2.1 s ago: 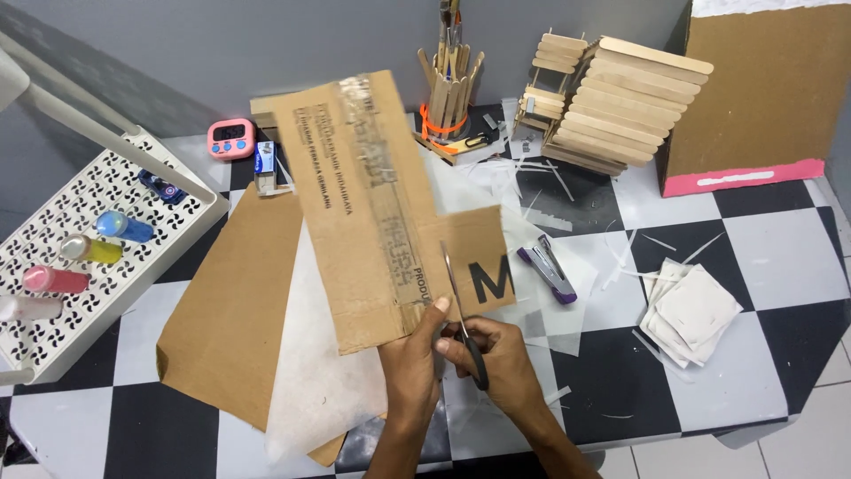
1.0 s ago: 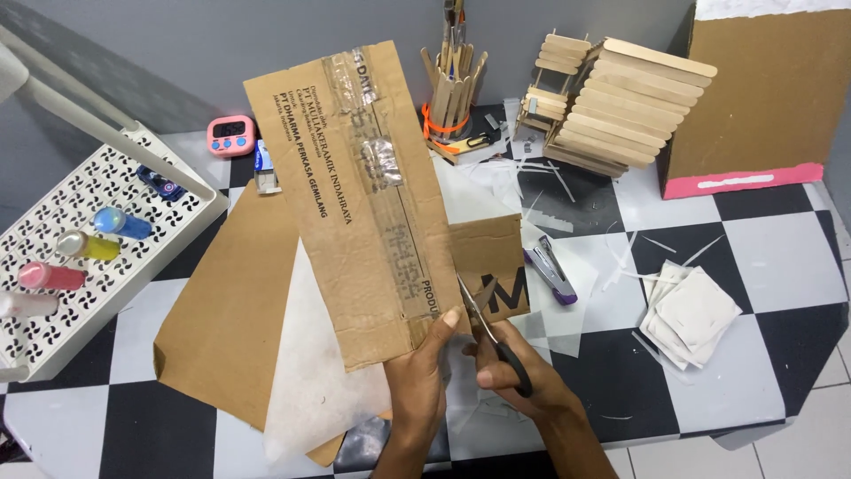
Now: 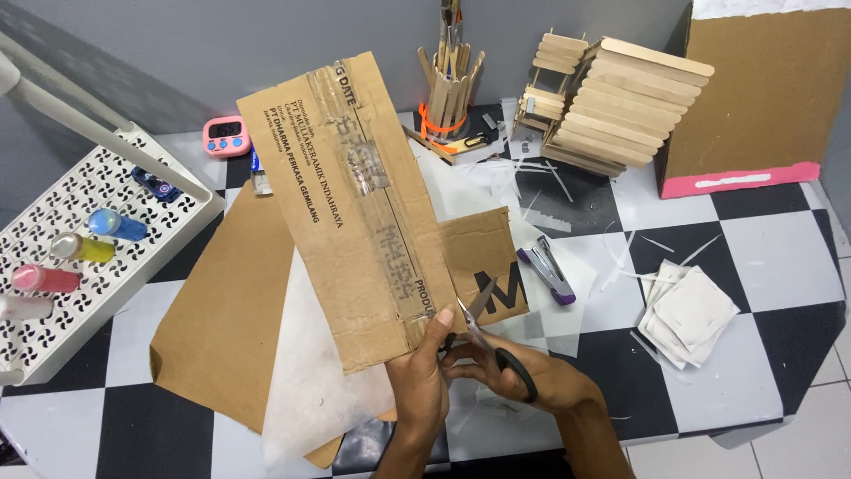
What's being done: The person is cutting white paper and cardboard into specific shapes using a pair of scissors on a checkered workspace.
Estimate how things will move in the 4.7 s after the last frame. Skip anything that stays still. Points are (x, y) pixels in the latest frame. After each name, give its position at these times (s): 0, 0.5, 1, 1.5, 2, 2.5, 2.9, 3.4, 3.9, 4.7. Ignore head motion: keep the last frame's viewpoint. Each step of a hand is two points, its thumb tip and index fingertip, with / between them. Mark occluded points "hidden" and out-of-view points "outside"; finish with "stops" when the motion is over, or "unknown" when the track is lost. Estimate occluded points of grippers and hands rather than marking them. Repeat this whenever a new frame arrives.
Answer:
large printed cardboard piece with tape: (354, 213) (341, 205) (350, 197) (370, 205) (376, 192) (370, 198) (371, 197) (354, 178) (469, 230) (450, 226)
small cardboard piece with letter M: (483, 267) (479, 264) (488, 273) (500, 276) (505, 282) (501, 281) (493, 280) (405, 315) (421, 351) (396, 347)
black-handled scissors: (476, 330) (470, 329) (469, 333) (472, 316) (474, 315) (471, 315) (466, 319) (554, 296) (541, 287) (507, 355)
left hand: (447, 310)/(419, 283) (441, 308)/(426, 323) (450, 316)/(428, 292) (460, 317)/(446, 292) (459, 318)/(453, 304) (459, 319)/(447, 299) (449, 317)/(421, 287) (331, 312)/(329, 283) (378, 305)/(380, 282) (381, 327)/(332, 269)
right hand: (500, 374)/(441, 328) (486, 373)/(441, 349) (460, 360)/(458, 357) (467, 343)/(459, 302) (463, 342)/(455, 305) (464, 342)/(455, 310) (463, 352)/(456, 347) (527, 350)/(518, 293) (512, 279)/(527, 244) (502, 404)/(490, 360)

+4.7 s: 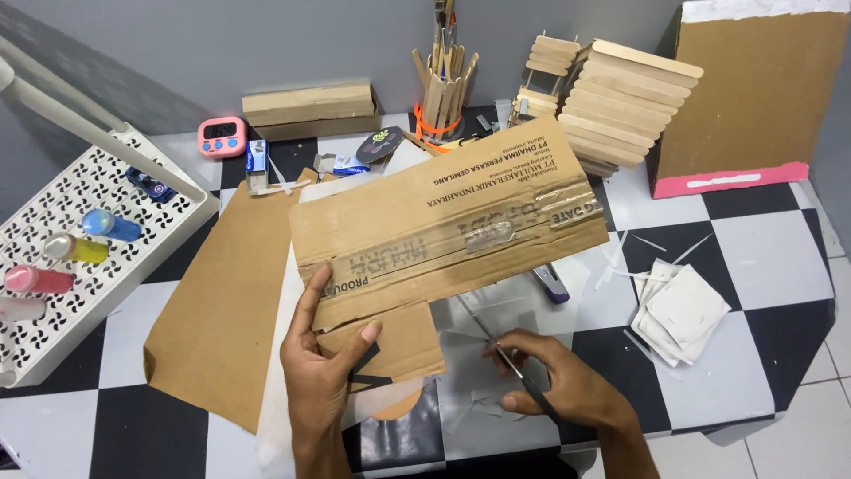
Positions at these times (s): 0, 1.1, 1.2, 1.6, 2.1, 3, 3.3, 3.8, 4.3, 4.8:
large printed cardboard piece with tape: (445, 226) (480, 267) (480, 268) (483, 274) (379, 251) (252, 284) stops
small cardboard piece with letter M: (392, 346) (409, 373) (409, 373) (409, 378) (351, 393) (294, 417) (349, 308) (394, 290) (363, 292) (381, 300)
black-handled scissors: (503, 354) (485, 354) (485, 354) (485, 358) (484, 353) (496, 270) (493, 281) stops
translucent white paper sheet: (410, 157) (410, 157) (410, 157) (410, 157) (410, 157) (410, 157) (410, 157) (410, 157) (453, 249) (470, 240)
left hand: (377, 327)/(328, 269) (401, 346)/(359, 270) (401, 349)/(360, 272) (402, 356)/(358, 275) (335, 383)/(263, 305) (273, 404)/(241, 355) (324, 309)/(323, 293) (378, 295)/(369, 287) (347, 301)/(335, 300) (371, 312)/(369, 298)
right hand: (498, 402)/(485, 359) (486, 395)/(471, 356) (488, 395)/(473, 357) (490, 396)/(474, 365) (493, 413)/(472, 350) (502, 307)/(517, 263) (500, 319)/(513, 290) (456, 330)/(456, 321) (464, 310)/(457, 313) (498, 236)/(487, 229)

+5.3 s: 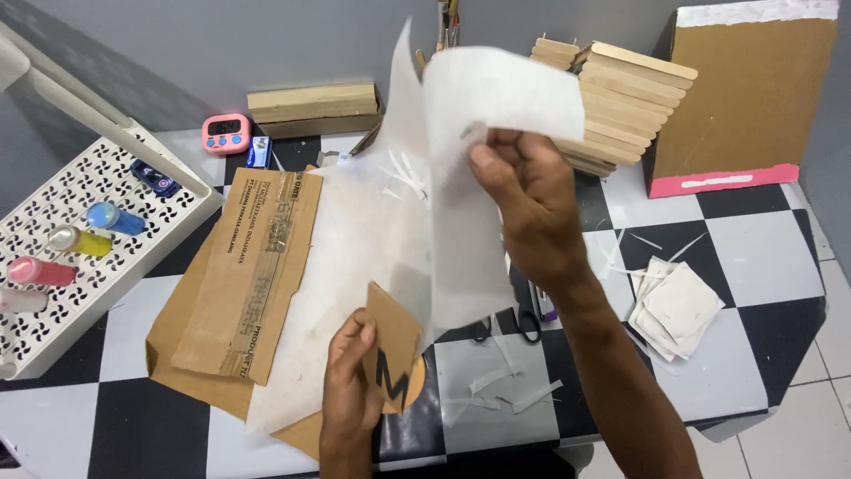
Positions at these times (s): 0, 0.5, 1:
small cardboard piece with letter M: (392, 346) (478, 374) (419, 360)
translucent white paper sheet: (465, 180) (415, 135) (479, 185)
left hand: (371, 329)/(377, 331) (454, 363)/(444, 370) (405, 332)/(401, 332)
right hand: (480, 151)/(463, 138) (489, 126)/(466, 71) (543, 176)/(533, 174)

